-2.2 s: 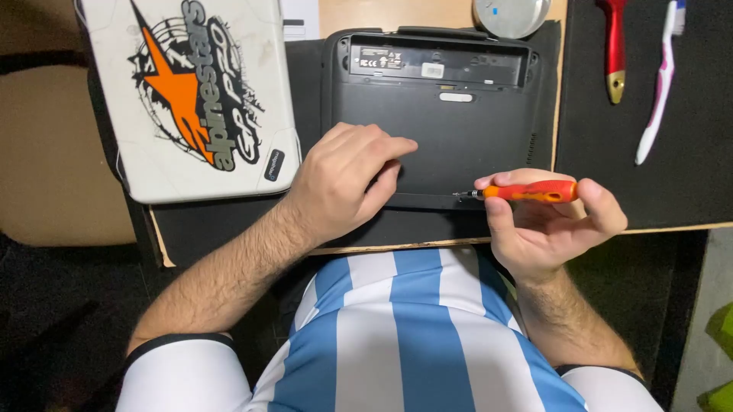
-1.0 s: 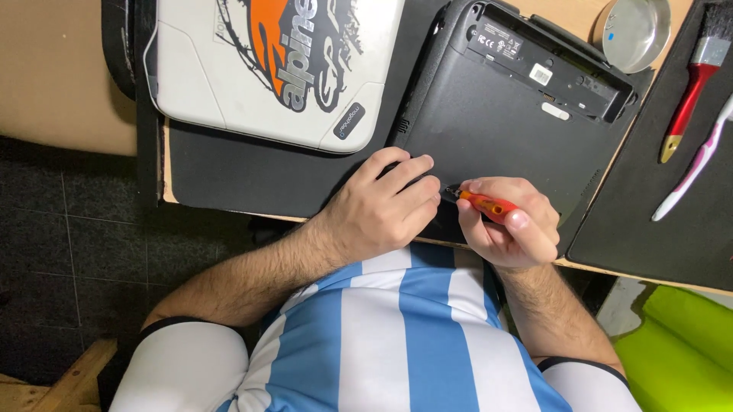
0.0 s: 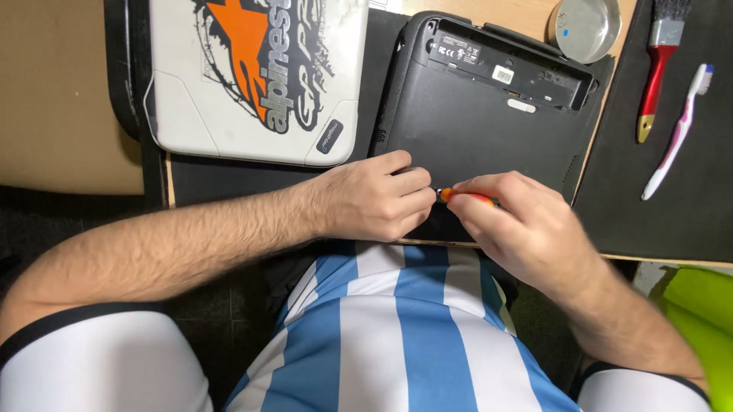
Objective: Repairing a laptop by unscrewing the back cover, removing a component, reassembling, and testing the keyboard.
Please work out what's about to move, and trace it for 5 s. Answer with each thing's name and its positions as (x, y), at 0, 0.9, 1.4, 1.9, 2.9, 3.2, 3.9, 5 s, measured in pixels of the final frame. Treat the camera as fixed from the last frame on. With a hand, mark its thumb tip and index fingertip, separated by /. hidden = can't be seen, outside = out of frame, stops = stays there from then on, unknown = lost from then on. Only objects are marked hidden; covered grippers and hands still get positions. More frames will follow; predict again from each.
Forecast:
orange-red screwdriver: (460, 197) (439, 197) (443, 197) (440, 196) (437, 193) (437, 193) (433, 191) (651, 73)
left hand: (434, 203)/(417, 204) (419, 191)/(402, 205) (423, 192)/(402, 203) (425, 193)/(406, 202) (426, 193)/(404, 202) (431, 193)/(397, 206) (427, 189)/(395, 206) (458, 201)/(456, 190)
right hand: (461, 202)/(454, 201) (460, 197)/(476, 220) (437, 201)/(486, 221) (438, 206)/(483, 224) (476, 199)/(475, 220) (453, 202)/(477, 225) (483, 199)/(475, 225) (660, 60)/(646, 64)

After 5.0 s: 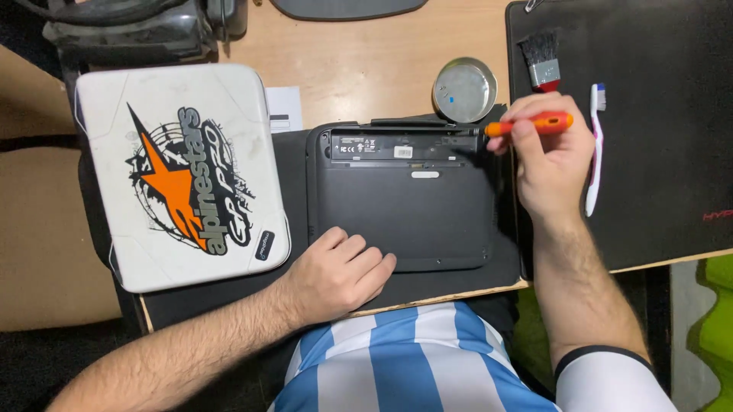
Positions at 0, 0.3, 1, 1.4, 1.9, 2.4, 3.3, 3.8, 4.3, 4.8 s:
orange-red screwdriver: (521, 126) (504, 100) (490, 105) (545, 105) (538, 236) (535, 242) (535, 243) (533, 243) (514, 263) (499, 264)
left hand: (389, 273)/(391, 261) (427, 265)/(423, 252) (412, 257)/(423, 254) (413, 256)/(424, 254) (452, 292)/(442, 283) (467, 279)/(467, 267) (464, 279)/(467, 268) (465, 279)/(467, 268) (468, 279)/(467, 269) (466, 262)/(473, 267)
right hand: (520, 117)/(517, 117) (495, 92)/(501, 88) (480, 102)/(486, 96) (550, 95)/(546, 94) (518, 239)/(555, 207) (515, 242)/(556, 214) (513, 243)/(553, 216) (511, 244)/(549, 217) (498, 256)/(524, 258) (500, 266)/(533, 283)

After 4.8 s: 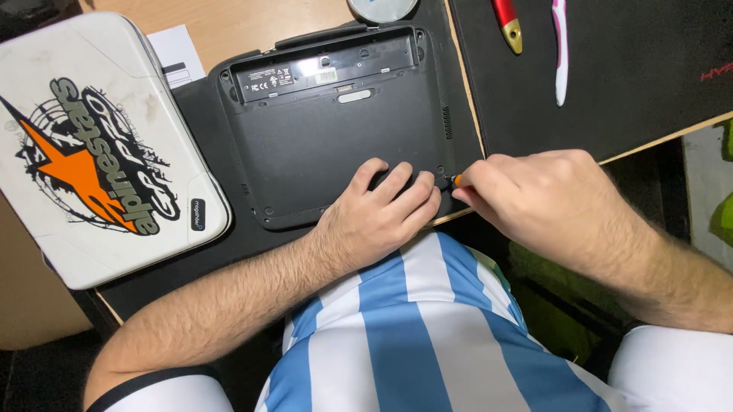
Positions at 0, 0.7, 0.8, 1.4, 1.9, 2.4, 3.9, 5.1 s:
orange-red screwdriver: (458, 181) (443, 189) hidden hidden hidden hidden hidden hidden
right hand: (460, 182)/(498, 193) (466, 180)/(494, 195) (501, 174)/(488, 191) (492, 172)/(489, 195) (481, 177)/(488, 202) (487, 178)/(483, 195) (484, 175)/(491, 204) (487, 179)/(489, 198)

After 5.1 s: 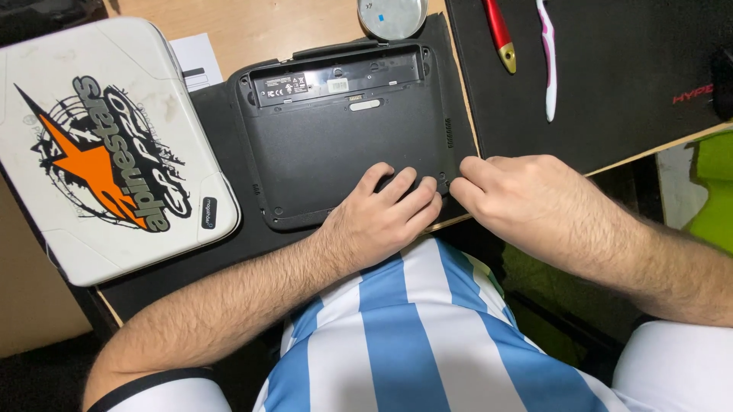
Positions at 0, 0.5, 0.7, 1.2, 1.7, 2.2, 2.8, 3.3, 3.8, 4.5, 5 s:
orange-red screwdriver: hidden hidden hidden hidden (488, 79) (457, 59) outside stops
black ribbed laptop battery: hidden hidden hidden hidden hidden hidden outside outside (350, 148) (365, 151) (355, 122)
left hand: (424, 192)/(431, 196) (427, 193)/(430, 197) (425, 192)/(430, 196) (425, 190)/(430, 195) (432, 211)/(432, 198) (385, 172)/(337, 99) (344, 93)/(319, 58) (274, 109)/(253, 88) (299, 167)/(296, 151) (303, 200)/(287, 170) (280, 171)/(269, 151)
right hand: (484, 186)/(487, 204) (491, 178)/(492, 203) (479, 184)/(487, 201) (458, 181)/(488, 197) (480, 94)/(488, 78) (460, 75)/(462, 70) outside outside (402, 117)/(399, 120) (433, 155)/(426, 121) (427, 119)/(442, 94)

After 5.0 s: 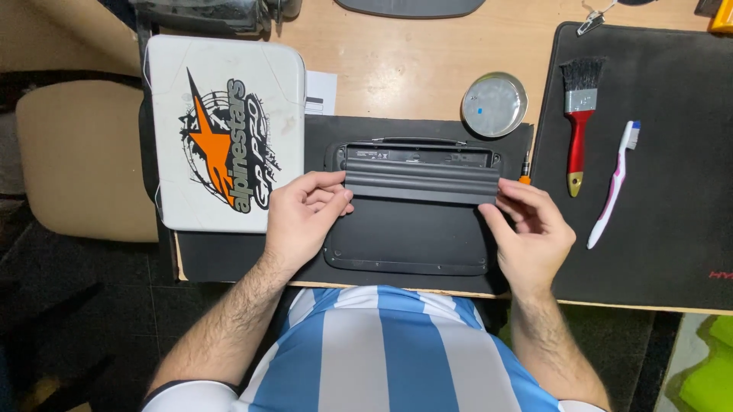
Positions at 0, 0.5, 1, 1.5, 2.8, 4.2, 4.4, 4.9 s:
dark grey netbook laptop: (412, 208) (412, 208) (412, 208) (412, 208) (412, 208) (412, 208) (412, 208) (499, 217)
orange-red screwdriver: (525, 180) (525, 180) hidden hidden (557, 199) (640, 190) stops
black ribbed laptop battery: (421, 182) (419, 163) (418, 160) (414, 158) (480, 164) (480, 164) (480, 164) (500, 152)
round metal tin: (494, 105) (494, 105) (494, 105) (494, 105) (494, 100) (669, 78) stops
left hand: (346, 197)/(343, 176) (343, 180)/(342, 167) (347, 176)/(343, 157) (357, 172)/(356, 135) (458, 118)/(458, 116) (427, 155)/(409, 148) (395, 205)/(383, 146) (458, 208)/(439, 124)
right hand: (482, 203)/(503, 190) (479, 185)/(496, 171) (481, 182)/(492, 161) (476, 177)/(476, 139) (542, 213)/(540, 193) (526, 232)/(544, 197) (483, 248)/(508, 191) (616, 242)/(552, 204)

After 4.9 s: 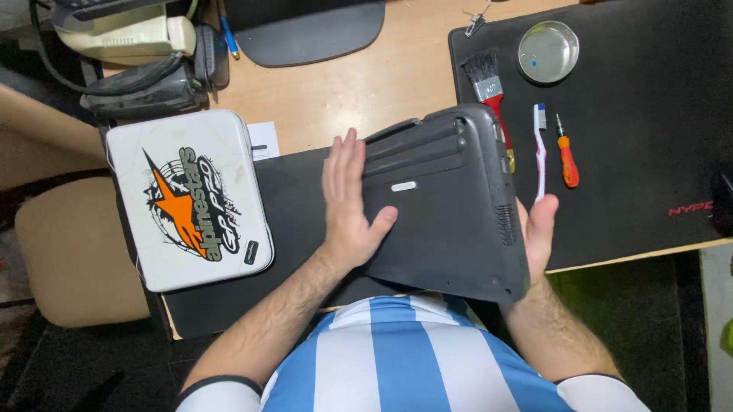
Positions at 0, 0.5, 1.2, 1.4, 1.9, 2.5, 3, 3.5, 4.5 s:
dark grey netbook laptop: (433, 206) (335, 234) (404, 190) (407, 191) (407, 191) (409, 172) (408, 161) stops
left hand: (398, 208)/(363, 140) (267, 237)/(286, 207) (332, 187)/(313, 146) (342, 205)/(330, 158) (350, 266)/(354, 195) (298, 86)/(304, 117) (334, 100)/(301, 63) (401, 228)/(376, 166) (279, 136)/(310, 163)
right hand: (548, 202)/(482, 183) (385, 233)/(372, 184) (483, 185)/(491, 161) (489, 193)/(501, 167) (500, 243)/(521, 186) (479, 238)/(502, 188) (465, 218)/(476, 186) (415, 210)/(432, 157) (565, 132)/(535, 142)

